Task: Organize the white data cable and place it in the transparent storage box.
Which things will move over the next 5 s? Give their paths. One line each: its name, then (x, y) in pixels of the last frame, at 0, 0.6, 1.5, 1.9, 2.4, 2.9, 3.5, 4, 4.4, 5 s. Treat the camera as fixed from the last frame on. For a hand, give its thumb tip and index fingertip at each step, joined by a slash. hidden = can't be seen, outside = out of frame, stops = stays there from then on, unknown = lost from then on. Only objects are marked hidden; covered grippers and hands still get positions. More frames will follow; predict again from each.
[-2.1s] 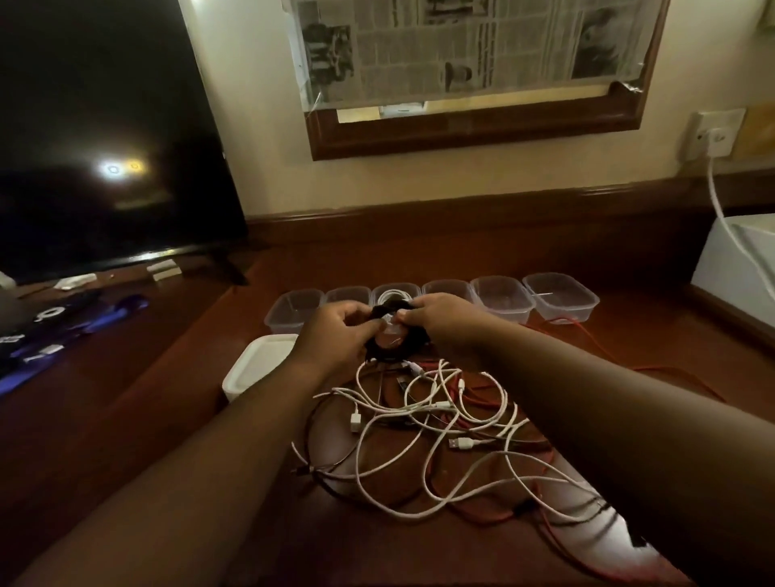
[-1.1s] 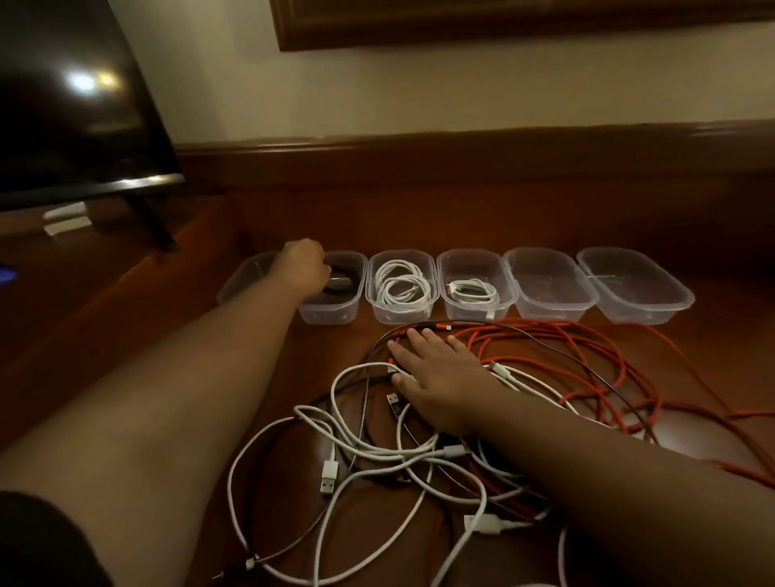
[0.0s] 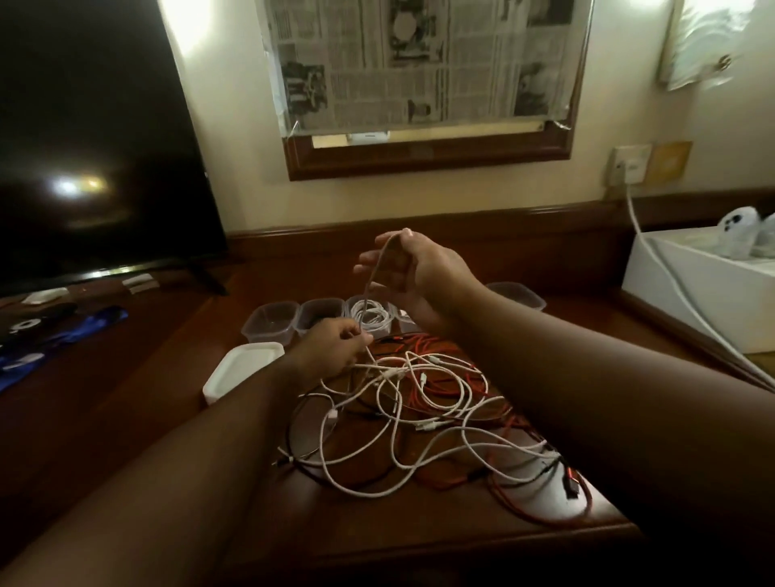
white data cable: (371, 284) (383, 281) (414, 263) (423, 251) (433, 257) (423, 254) (429, 262) (435, 235) (435, 220) (421, 244)
left hand: (368, 336)/(368, 343) (373, 269)/(371, 270) (414, 230)/(391, 246) (435, 315)/(428, 315) (416, 257)/(407, 255) (436, 316)/(429, 318) (409, 261)/(403, 263) (416, 281)/(414, 300) (372, 231)/(380, 253) (369, 244)/(393, 268)
right hand: (407, 237)/(375, 246) (381, 289)/(394, 300) (410, 296)/(415, 289) (432, 219)/(422, 229) (420, 239)/(432, 230) (426, 229)/(433, 238) (423, 283)/(430, 272) (435, 210)/(434, 220) (447, 214)/(444, 227) (419, 290)/(421, 296)

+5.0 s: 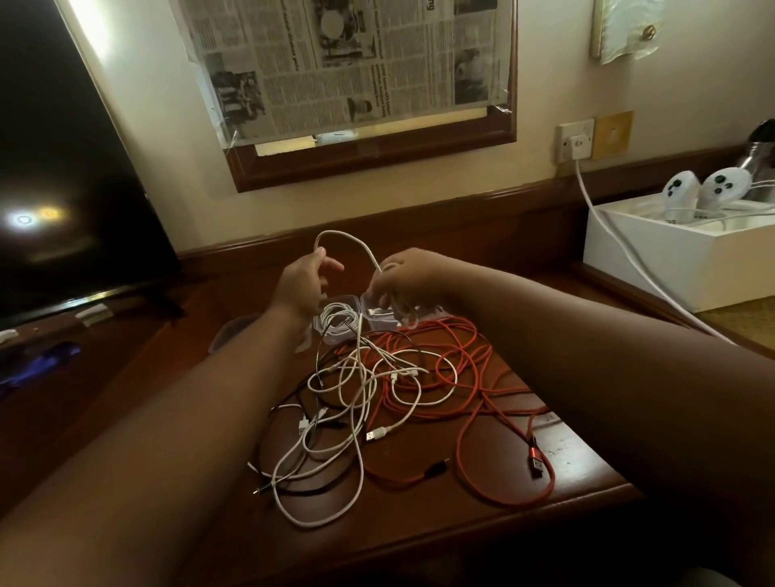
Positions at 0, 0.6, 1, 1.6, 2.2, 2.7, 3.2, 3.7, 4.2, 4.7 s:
white data cable: (361, 246) (367, 314) (352, 305) (374, 374) (385, 337) (374, 363) (360, 337) (368, 307) (411, 249) (382, 342)
left hand: (315, 250)/(343, 271) (333, 266)/(339, 295) (340, 284)/(358, 290) (353, 294)/(374, 304) (383, 332)/(389, 331) (376, 317)/(382, 304) (374, 333)/(358, 333) (338, 294)/(369, 306) (392, 353)/(406, 346) (365, 320)/(361, 327)
right hand: (366, 292)/(370, 297) (341, 340)/(339, 338) (344, 321)/(362, 324) (352, 278)/(354, 300) (388, 323)/(408, 363) (381, 251)/(380, 277) (351, 298)/(364, 353) (377, 238)/(286, 310) (379, 231)/(360, 258) (378, 255)/(383, 374)

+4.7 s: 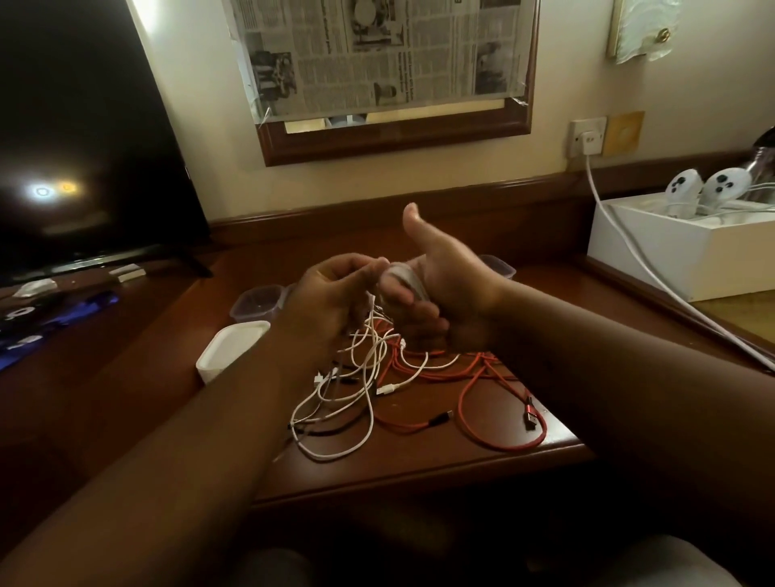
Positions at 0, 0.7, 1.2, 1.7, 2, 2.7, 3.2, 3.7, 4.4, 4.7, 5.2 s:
white data cable: (406, 281) (399, 303) (403, 298) (409, 295) (417, 291) (419, 317) (414, 311) (411, 309) (423, 307) (423, 304) (427, 300)
left hand: (392, 262)/(387, 271) (412, 307)/(408, 286) (415, 296)/(409, 298) (420, 288)/(408, 303) (411, 274)/(413, 290) (420, 296)/(417, 308) (409, 282)/(414, 301) (411, 284)/(407, 308) (402, 287)/(406, 284) (406, 284)/(413, 278) (421, 298)/(427, 294)
right hand: (407, 205)/(408, 300) (392, 251)/(404, 326) (395, 254)/(393, 323) (422, 261)/(415, 291) (422, 269)/(406, 281) (426, 300)/(412, 304) (419, 286)/(410, 313) (419, 296)/(408, 306) (426, 294)/(428, 309) (426, 293)/(422, 303) (430, 289)/(427, 292)

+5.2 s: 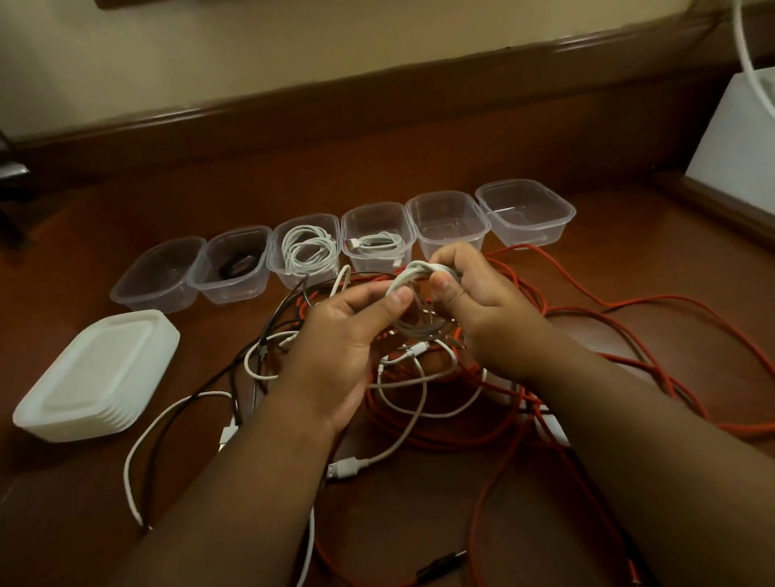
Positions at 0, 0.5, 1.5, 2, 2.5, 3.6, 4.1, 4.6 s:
white data cable: (420, 297) (415, 303) (416, 270) (404, 275) (329, 263) (172, 259) (236, 261) (168, 281)
white USB data cable: (400, 439) (400, 439) (400, 439) (400, 439) (400, 439) (400, 439) (400, 439) (271, 342)
left hand: (407, 297)/(420, 283) (417, 322)/(409, 269) (402, 290)/(403, 263) (385, 286)/(395, 269) (327, 249)/(325, 220) (166, 258)/(155, 253) (227, 258)/(218, 257) (284, 308)/(282, 312)
right hand: (426, 273)/(419, 279) (417, 286)/(414, 287) (437, 256)/(422, 270) (423, 266)/(408, 272) (362, 241)/(362, 284) (286, 373)/(283, 316) (290, 377)/(285, 334) (292, 362)/(284, 344)

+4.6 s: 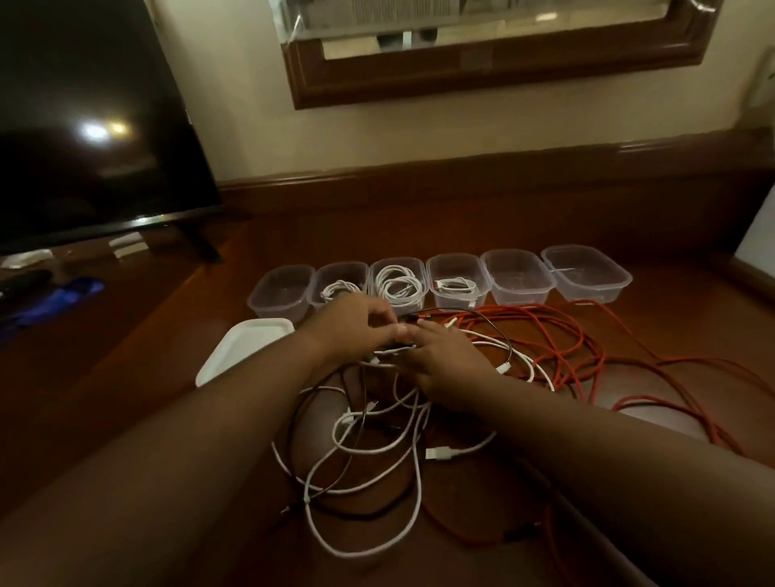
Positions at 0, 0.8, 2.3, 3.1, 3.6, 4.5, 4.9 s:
white USB data cable: (390, 352) (422, 199) (552, 97) (490, 223) (581, 147) (538, 153) (603, 133)
left hand: (402, 328)/(398, 331) (371, 226)/(377, 249) (398, 237)/(400, 256) (452, 173)/(459, 180) (465, 317)/(473, 323) (436, 277)/(435, 293) (400, 214)/(405, 257)
right hand: (400, 370)/(390, 357) (463, 226)/(452, 243) (540, 98)/(515, 105) (417, 248)/(413, 250) (529, 100)/(500, 113) (546, 83)/(527, 83) (594, 78)/(566, 77)

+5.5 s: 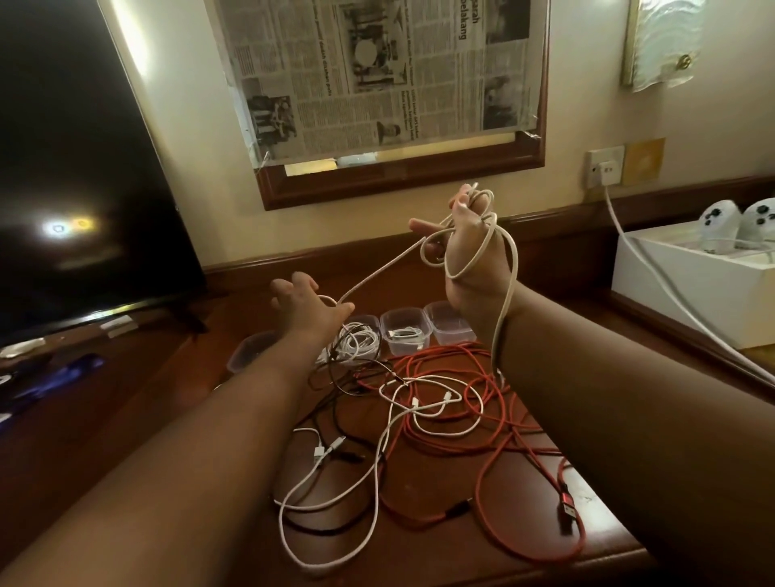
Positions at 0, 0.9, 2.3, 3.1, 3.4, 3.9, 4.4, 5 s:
white USB data cable: (454, 240) (412, 323) (412, 326) (443, 285) (429, 265) (360, 373) (386, 344) (431, 373)
left hand: (351, 304)/(316, 291) (354, 300)/(353, 318) (333, 276)/(347, 300) (349, 277)/(351, 291) (373, 284)/(381, 305) (339, 313)/(354, 310) (364, 281)/(399, 266) (414, 320)/(431, 354)
right hand: (462, 198)/(454, 196) (408, 350)/(401, 367) (399, 363)/(403, 366) (420, 284)/(428, 302) (402, 260)/(410, 261) (421, 428)/(335, 362) (358, 331)/(381, 345) (443, 208)/(402, 233)

